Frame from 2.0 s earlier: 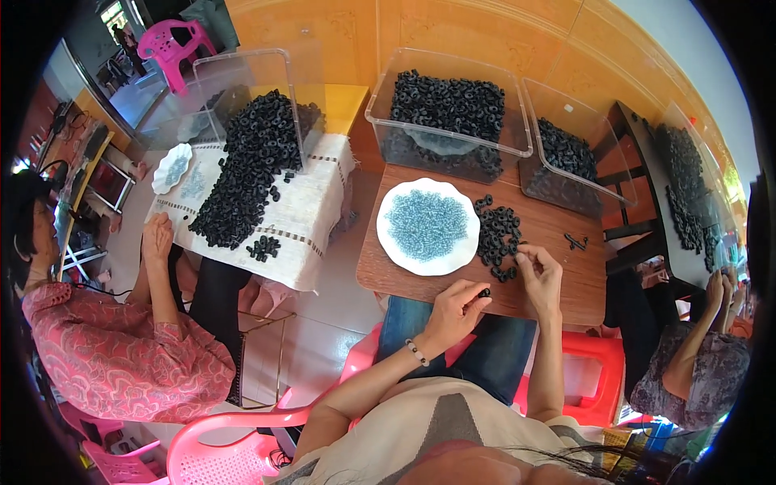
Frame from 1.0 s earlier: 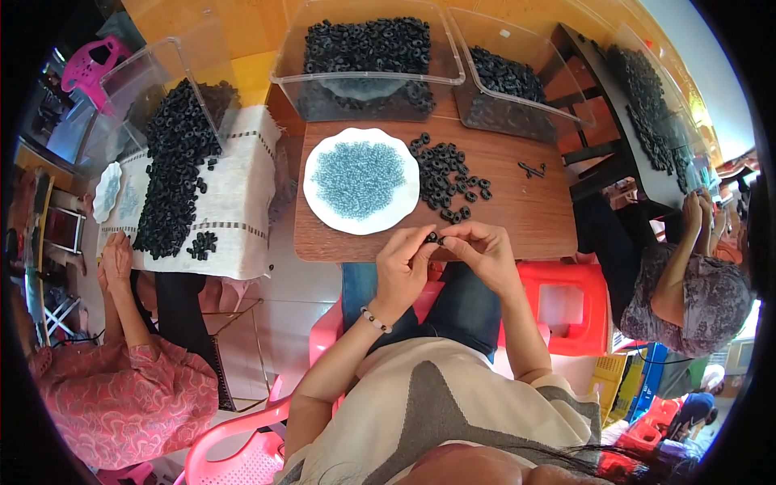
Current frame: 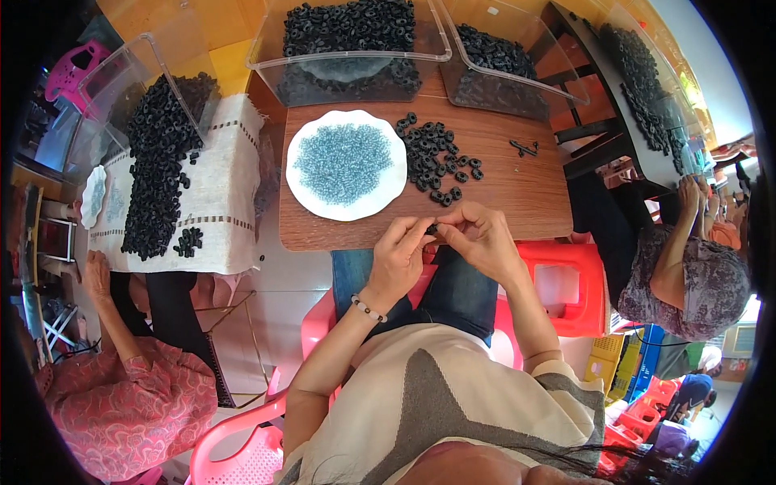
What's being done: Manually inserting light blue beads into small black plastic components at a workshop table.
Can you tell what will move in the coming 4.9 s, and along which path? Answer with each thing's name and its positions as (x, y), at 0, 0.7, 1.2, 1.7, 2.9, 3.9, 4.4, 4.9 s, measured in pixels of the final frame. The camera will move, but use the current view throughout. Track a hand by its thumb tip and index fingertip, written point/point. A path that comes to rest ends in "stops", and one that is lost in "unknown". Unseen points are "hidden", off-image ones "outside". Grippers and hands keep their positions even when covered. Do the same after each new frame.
small black plastic ring: (430, 229) (431, 229) (441, 238) (442, 246) hidden hidden hidden hidden
small black plastic ring: (435, 229) (435, 228) (443, 238) (443, 247) hidden hidden hidden hidden
small black plastic ring: (477, 175) (477, 175) (477, 175) (477, 175) (477, 175) (468, 170) (428, 225) (425, 224)
left hand: (422, 237)/(430, 217) (426, 236)/(431, 219) (436, 242)/(443, 225) (439, 250)/(443, 231) (436, 236)/(434, 228) (434, 234)/(433, 222) (432, 235)/(429, 208) (434, 234)/(431, 219)
right hand: (445, 228)/(443, 224) (443, 227)/(440, 220) (456, 224)/(424, 235) (455, 235)/(427, 241) (527, 53)/(529, 51) (471, 169)/(475, 166) (429, 224)/(432, 219) (404, 170)/(402, 164)

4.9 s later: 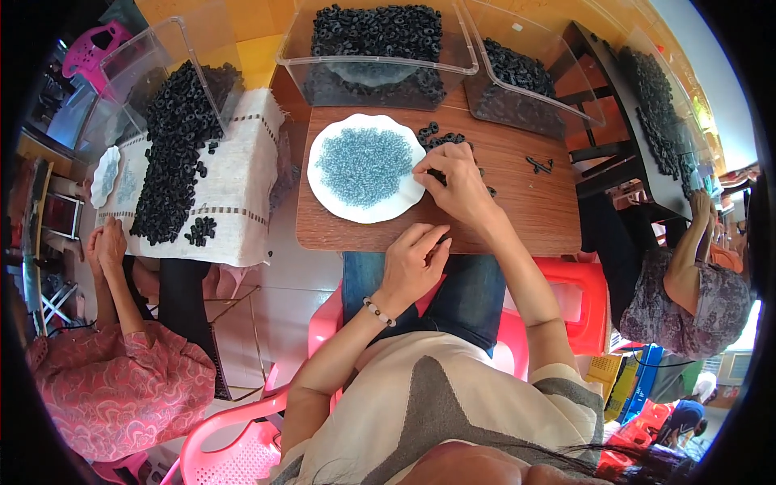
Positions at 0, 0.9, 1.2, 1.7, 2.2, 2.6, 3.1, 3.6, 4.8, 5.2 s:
small black plastic ring: (442, 232) (438, 230) (437, 227) (440, 232) (447, 234) (451, 250) (457, 248) hidden (448, 236) (449, 237)
small black plastic ring: hidden hidden hidden hidden hidden hidden hidden (459, 166) (450, 235) (451, 237)
tiny light blue bead: (413, 173) (443, 217) (451, 228) (444, 235) hidden hidden hidden hidden hidden hidden
left hand: (448, 243)/(446, 228) (441, 237)/(442, 217) (440, 233)/(441, 216) (430, 224)/(444, 221) (438, 230)/(444, 230) (436, 236)/(447, 248) (447, 250)/(455, 242) unknown
right hand: (423, 178)/(421, 171) (450, 213)/(454, 209) (458, 233)/(459, 225) (451, 249)/(450, 224) (451, 244)/(453, 224) (450, 244)/(454, 237) (477, 179)/(476, 173) (465, 169)/(466, 165) (458, 235)/(456, 228) (460, 238)/(461, 230)

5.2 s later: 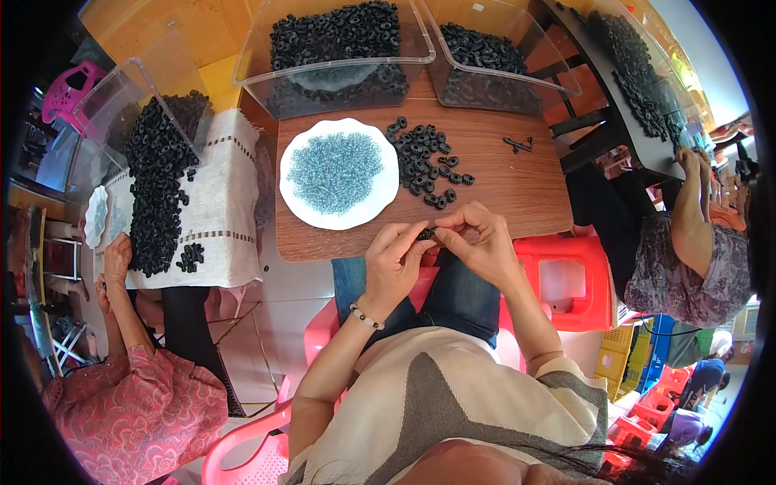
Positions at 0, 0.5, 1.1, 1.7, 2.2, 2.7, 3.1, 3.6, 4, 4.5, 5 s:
small black plastic ring: (424, 234) (427, 237) (426, 237) (433, 241) (438, 247) (434, 246) (432, 241) hidden hidden hidden hidden
small black plastic ring: (430, 233) (430, 236) (430, 236) (439, 237) (442, 246) (437, 246) (435, 235) hidden hidden hidden hidden
small black plastic ring: (467, 179) (467, 179) (467, 179) (467, 179) (467, 179) (467, 179) (467, 179) (467, 179) (467, 179) (468, 182) (420, 230)
left hand: (427, 242)/(424, 222) (422, 245)/(426, 226) (424, 243)/(425, 228) (437, 248)/(433, 230) (437, 252)/(438, 237) (437, 252)/(434, 235) (437, 251)/(428, 232) (431, 241)/(426, 224) (429, 238)/(427, 230) (428, 239)/(427, 229) (426, 234)/(421, 213)
right hand: (440, 232)/(441, 224) (439, 237)/(439, 231) (437, 238)/(438, 233) (462, 214)/(431, 235) (457, 229)/(423, 243) (446, 231)/(415, 240) (458, 213)/(421, 236) (470, 107)/(469, 94) (486, 96)/(487, 92) (471, 190)/(473, 178) (436, 235)/(429, 217)

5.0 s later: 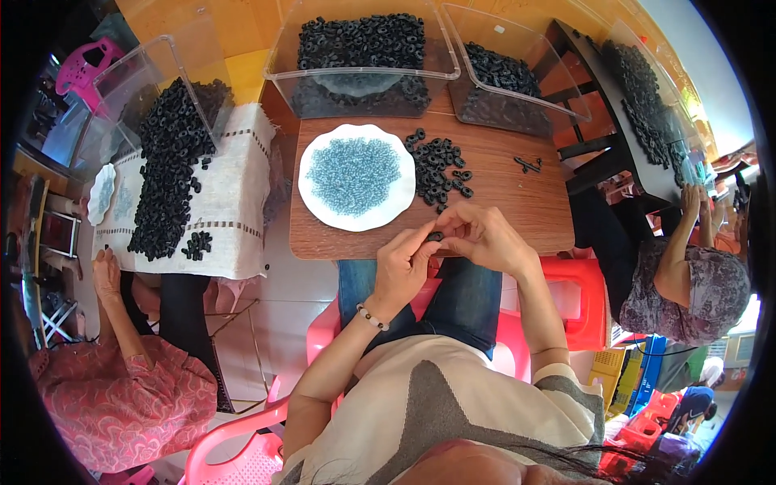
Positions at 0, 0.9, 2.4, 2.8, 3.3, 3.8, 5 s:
small black plastic ring: hidden hidden hidden hidden (454, 175) (451, 200) (440, 243)
right hand: (447, 244)/(442, 226) (396, 181)/(390, 173) (438, 238)/(433, 223) (453, 223)/(450, 208) (460, 173)/(461, 167) (454, 193)/(453, 192) (448, 244)/(450, 240)

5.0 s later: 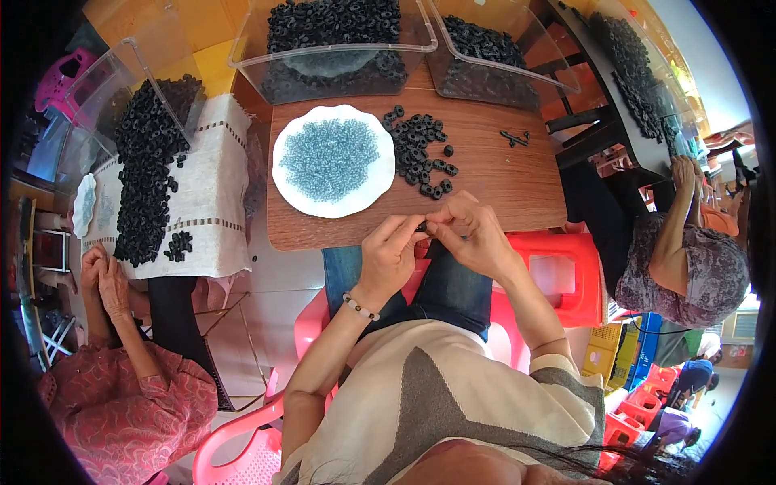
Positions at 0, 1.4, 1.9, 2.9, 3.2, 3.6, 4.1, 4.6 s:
small black plastic ring: (421, 227) (428, 222) (495, 16) hidden hidden hidden hidden hidden
small black plastic ring: (426, 226) (430, 221) (498, 15) hidden hidden hidden hidden hidden
small black plastic ring: hidden hidden hidden (429, 196) (424, 224) stops
left hand: (418, 230)/(422, 216) (429, 237)/(425, 214) (422, 226)/(424, 210) (424, 225)/(416, 197) (426, 230)/(424, 203) (425, 227)/(420, 201) (430, 233)/(428, 215) (430, 230)/(427, 213)
right hand: (434, 227)/(436, 222) (428, 225)/(430, 224) (524, 32)/(524, 19) (435, 190)/(426, 186) (426, 213)/(416, 205) (421, 199)/(416, 195) (435, 130)/(431, 123) (437, 134)/(433, 124)

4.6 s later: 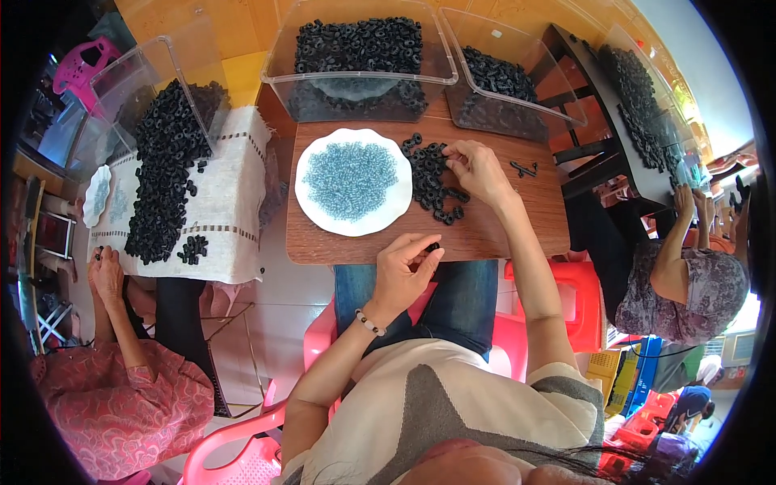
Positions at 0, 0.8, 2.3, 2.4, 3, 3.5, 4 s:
right hand: (451, 162)/(447, 152) (413, 179)/(412, 176) (362, 166)/(359, 160) (362, 165)/(362, 161) (362, 160)/(366, 155) (377, 162)/(383, 159) (382, 164)/(384, 158)

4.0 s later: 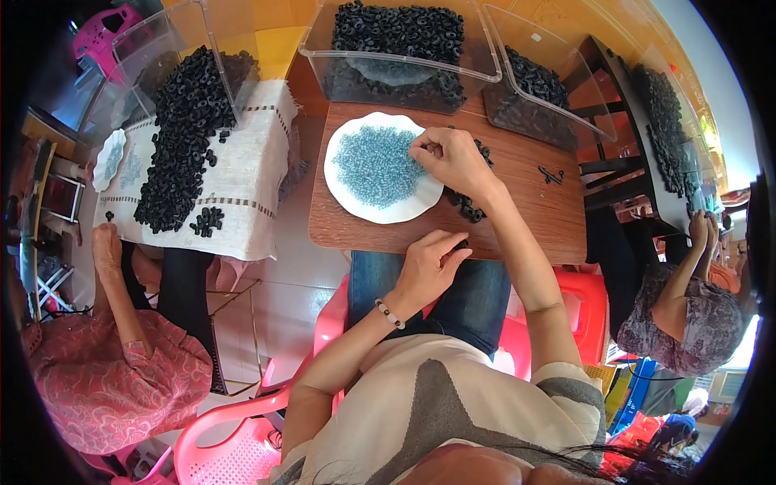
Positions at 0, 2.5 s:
right hand: (415, 153)/(417, 148) (474, 223)/(465, 224)

